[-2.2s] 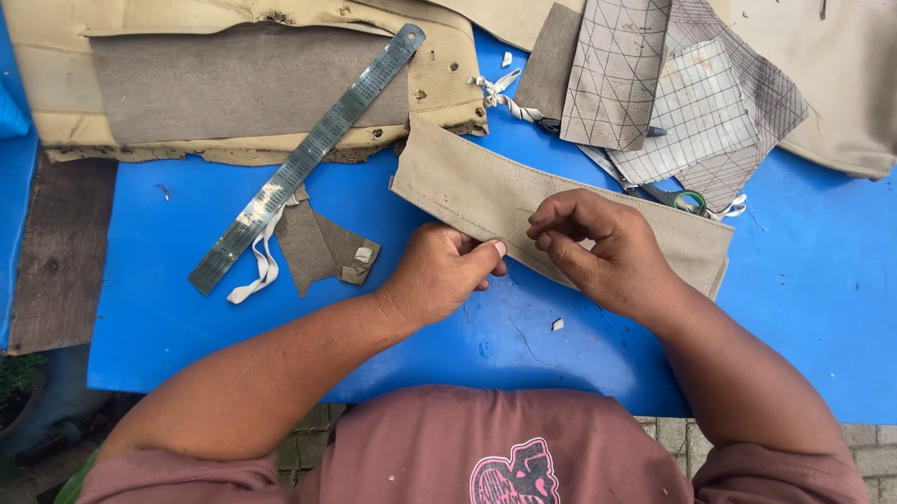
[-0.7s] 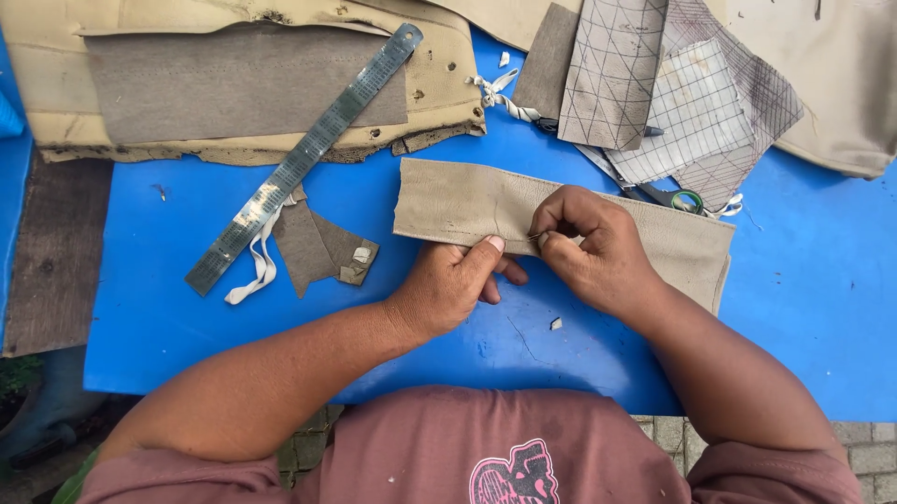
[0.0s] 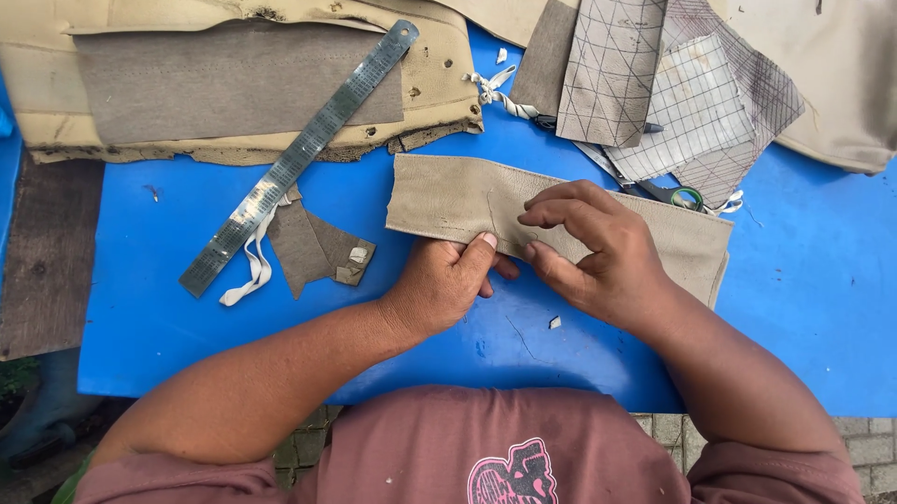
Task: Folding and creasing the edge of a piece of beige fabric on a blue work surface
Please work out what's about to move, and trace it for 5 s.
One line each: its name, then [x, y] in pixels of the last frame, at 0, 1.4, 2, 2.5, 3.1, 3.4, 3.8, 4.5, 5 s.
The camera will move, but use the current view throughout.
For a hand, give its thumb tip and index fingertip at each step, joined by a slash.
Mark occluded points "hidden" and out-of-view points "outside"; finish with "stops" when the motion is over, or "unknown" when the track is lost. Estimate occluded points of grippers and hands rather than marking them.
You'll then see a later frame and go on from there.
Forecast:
sewing needle with thread: [492, 216] [552, 221] [514, 257] [514, 241] [525, 236] [539, 227] [507, 276] [529, 244] [525, 237]
left hand: [493, 237]/[513, 265] [503, 249]/[510, 259] [516, 252]/[514, 266] [507, 251]/[515, 258] stops
right hand: [529, 235]/[525, 221] [561, 217]/[553, 206] [527, 243]/[526, 253] [525, 233]/[517, 236] [531, 225]/[527, 231] [561, 213]/[554, 218] [524, 231]/[521, 234] [535, 244]/[537, 242] [537, 231]/[537, 241]

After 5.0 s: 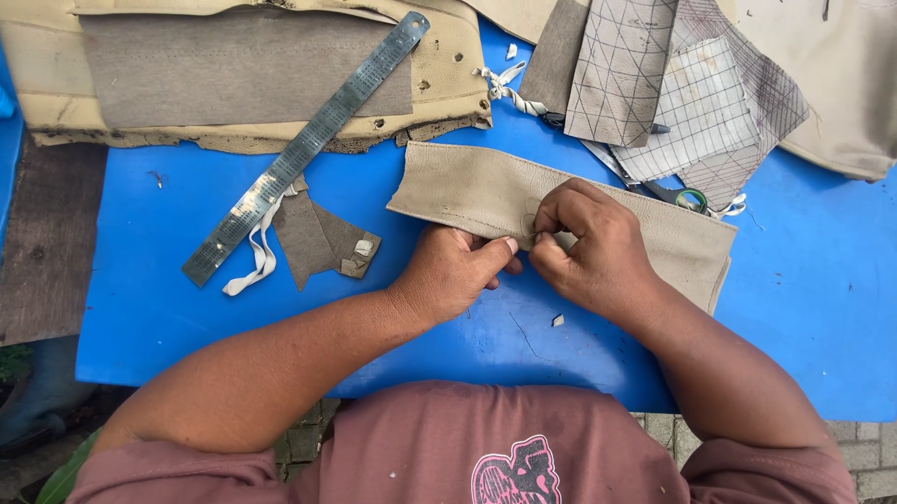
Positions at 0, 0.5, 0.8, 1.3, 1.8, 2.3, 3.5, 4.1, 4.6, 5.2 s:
beige stitched fabric strip: [540, 207] [542, 205] [539, 207] [544, 209] [542, 205] [544, 196] [543, 194] [556, 224] [549, 215] [543, 212]
sewing needle with thread: [533, 234] [533, 233] [521, 224] [502, 209] [512, 214] [522, 219] hidden hidden [527, 258] [541, 242]
left hand: [516, 246]/[523, 251] [512, 242]/[519, 252] [509, 241]/[516, 253] [507, 244]/[517, 256] [509, 246]/[517, 260] [515, 227]/[518, 236] [513, 240]/[516, 259] [526, 261]/[537, 277] [526, 266]/[536, 284] [527, 259]/[536, 274]
right hand: [544, 229]/[544, 238] [541, 224]/[534, 229] [548, 233]/[540, 214] [578, 205]/[573, 209] [562, 208]/[556, 214] [527, 225]/[524, 218] [554, 224]/[537, 200] [571, 193]/[580, 176] [538, 250]/[536, 254] [554, 233]/[551, 243]

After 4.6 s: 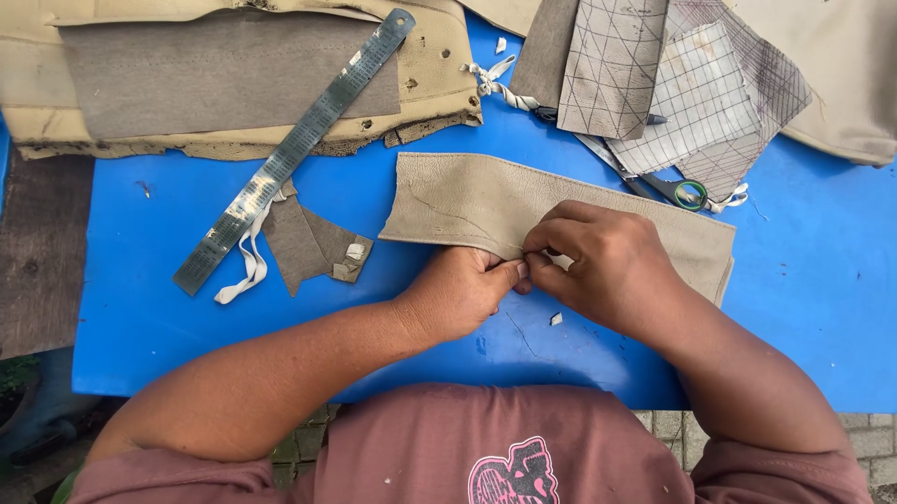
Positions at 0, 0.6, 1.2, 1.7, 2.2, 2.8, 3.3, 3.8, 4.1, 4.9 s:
beige stitched fabric strip: [544, 213] [537, 209] [541, 209] [541, 206] [536, 191] [537, 199] [538, 199] [535, 192] stops
sewing needle with thread: [521, 258] [535, 241] [527, 247] [521, 252] [540, 216] [514, 237] [517, 242] [499, 187] hidden hidden
left hand: [522, 265]/[532, 283] [522, 258]/[533, 273] [518, 270]/[514, 299] [512, 261]/[518, 285] [500, 235]/[519, 256] [505, 248]/[502, 282] [502, 248]/[494, 286] [500, 233]/[513, 259] [505, 235]/[513, 261] [499, 227]/[516, 245]
right hand: [532, 249]/[530, 253] [548, 231]/[545, 241] [545, 238]/[543, 258] [531, 244]/[539, 256] [553, 214]/[551, 217] [519, 228]/[519, 228] [522, 233]/[527, 237] [544, 223]/[536, 213] [525, 213]/[526, 194] [543, 206]/[540, 201]

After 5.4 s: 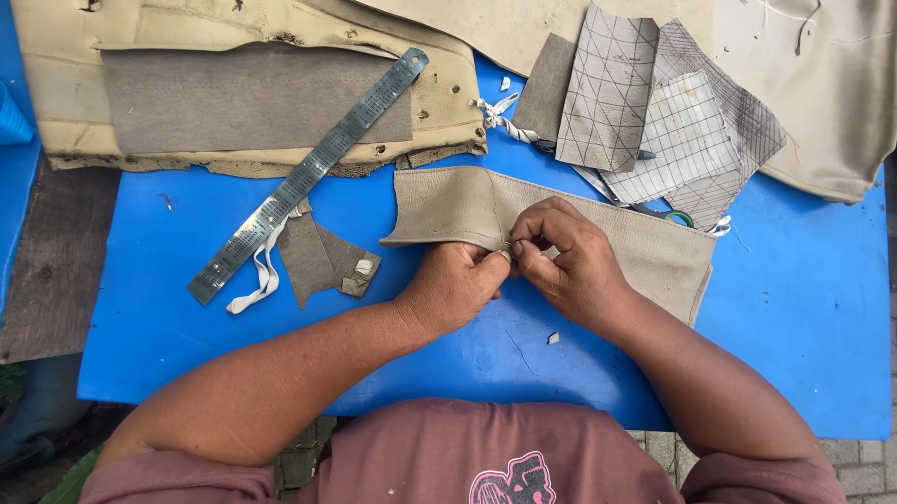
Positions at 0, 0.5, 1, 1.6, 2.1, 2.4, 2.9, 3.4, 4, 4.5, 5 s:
sewing needle with thread: [509, 244] [517, 236] [513, 239] [517, 243] [520, 246] [518, 254] [522, 253] [524, 247] [527, 238] [526, 240] [536, 231]
left hand: [504, 259]/[509, 275] [507, 246]/[507, 256] [512, 244]/[511, 256] [498, 242]/[504, 256] [512, 256]/[512, 262] [521, 258]/[523, 264] [501, 259]/[514, 269] [504, 267]/[505, 286] [503, 248]/[515, 265] [501, 249]/[512, 262] [496, 246]/[509, 260]
right hand: [517, 237]/[517, 245] [529, 232]/[527, 240] [515, 240]/[517, 243] [632, 211]/[628, 195] [531, 251]/[530, 248] [525, 252]/[526, 254] [543, 245]/[541, 251] [528, 252]/[534, 262] [533, 245]/[534, 236] [540, 240]/[543, 237] [560, 214]/[558, 220]

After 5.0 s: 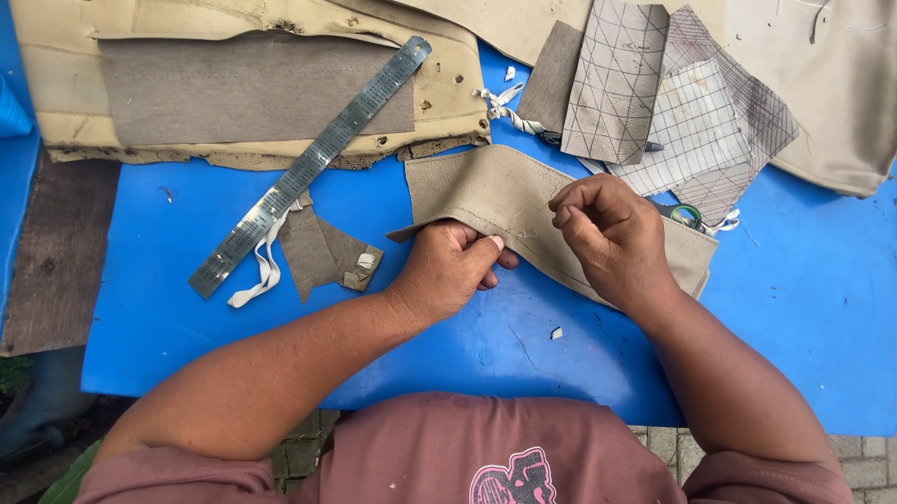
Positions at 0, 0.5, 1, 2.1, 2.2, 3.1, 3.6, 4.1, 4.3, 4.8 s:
beige stitched fabric strip: [540, 213] [539, 214] [542, 209] [546, 216] [548, 220] [560, 218] [530, 218] [523, 223] [522, 227] [520, 242]
sewing needle with thread: [540, 224] [536, 226] hidden hidden hidden [547, 247] hidden hidden hidden hidden
left hand: [499, 240]/[512, 253] [502, 242]/[514, 254] [504, 240]/[515, 257] [498, 240]/[512, 252] [496, 241]/[515, 252] [528, 303]/[519, 315] [525, 269]/[523, 273] [497, 269]/[506, 269] [508, 279]/[511, 278] [509, 264]/[507, 279]
right hand: [564, 207]/[562, 213] [548, 218]/[552, 224] [531, 232]/[526, 236] [651, 208]/[645, 121] [662, 169]/[676, 116] [573, 200]/[575, 185] [525, 250]/[525, 242] [526, 242]/[523, 221] [522, 243]/[517, 238] [516, 253]/[509, 250]

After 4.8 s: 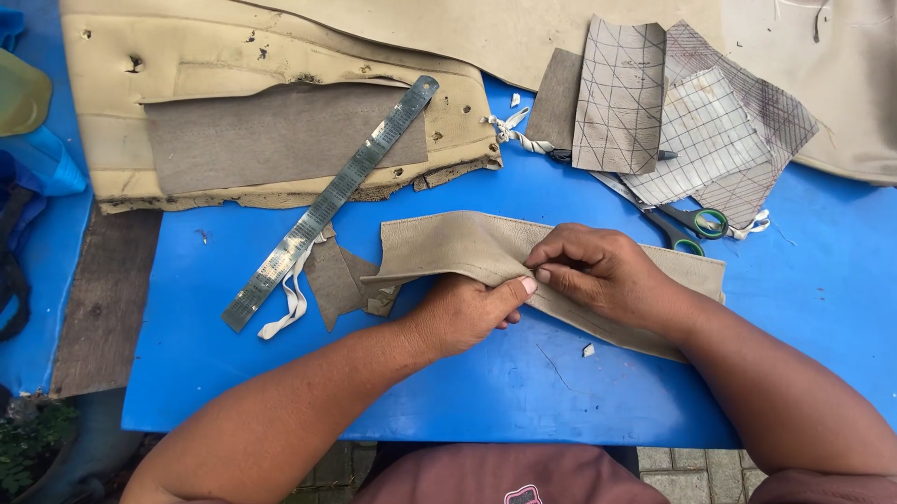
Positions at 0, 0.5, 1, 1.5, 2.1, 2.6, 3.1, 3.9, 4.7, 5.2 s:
beige stitched fabric strip: [540, 258] [537, 256] [535, 247] [547, 234] [551, 236] [550, 232] [548, 234] stops
sewing needle with thread: hidden hidden [502, 216] [537, 249] [529, 263] [530, 269] [549, 249] hidden hidden hidden
left hand: [531, 281]/[530, 297] [526, 286]/[530, 286] [524, 269]/[526, 256] [517, 264]/[530, 257] [524, 269]/[531, 278] [526, 277]/[535, 290] [519, 263]/[530, 275] stops
right hand: [537, 268]/[530, 266] [540, 231]/[553, 236] [539, 257]/[540, 232] [555, 258]/[542, 255] [540, 249]/[548, 267] [538, 262]/[548, 274] [561, 246]/[561, 250] [545, 250]/[539, 235] [542, 240]/[542, 252] [543, 245]/[543, 259]

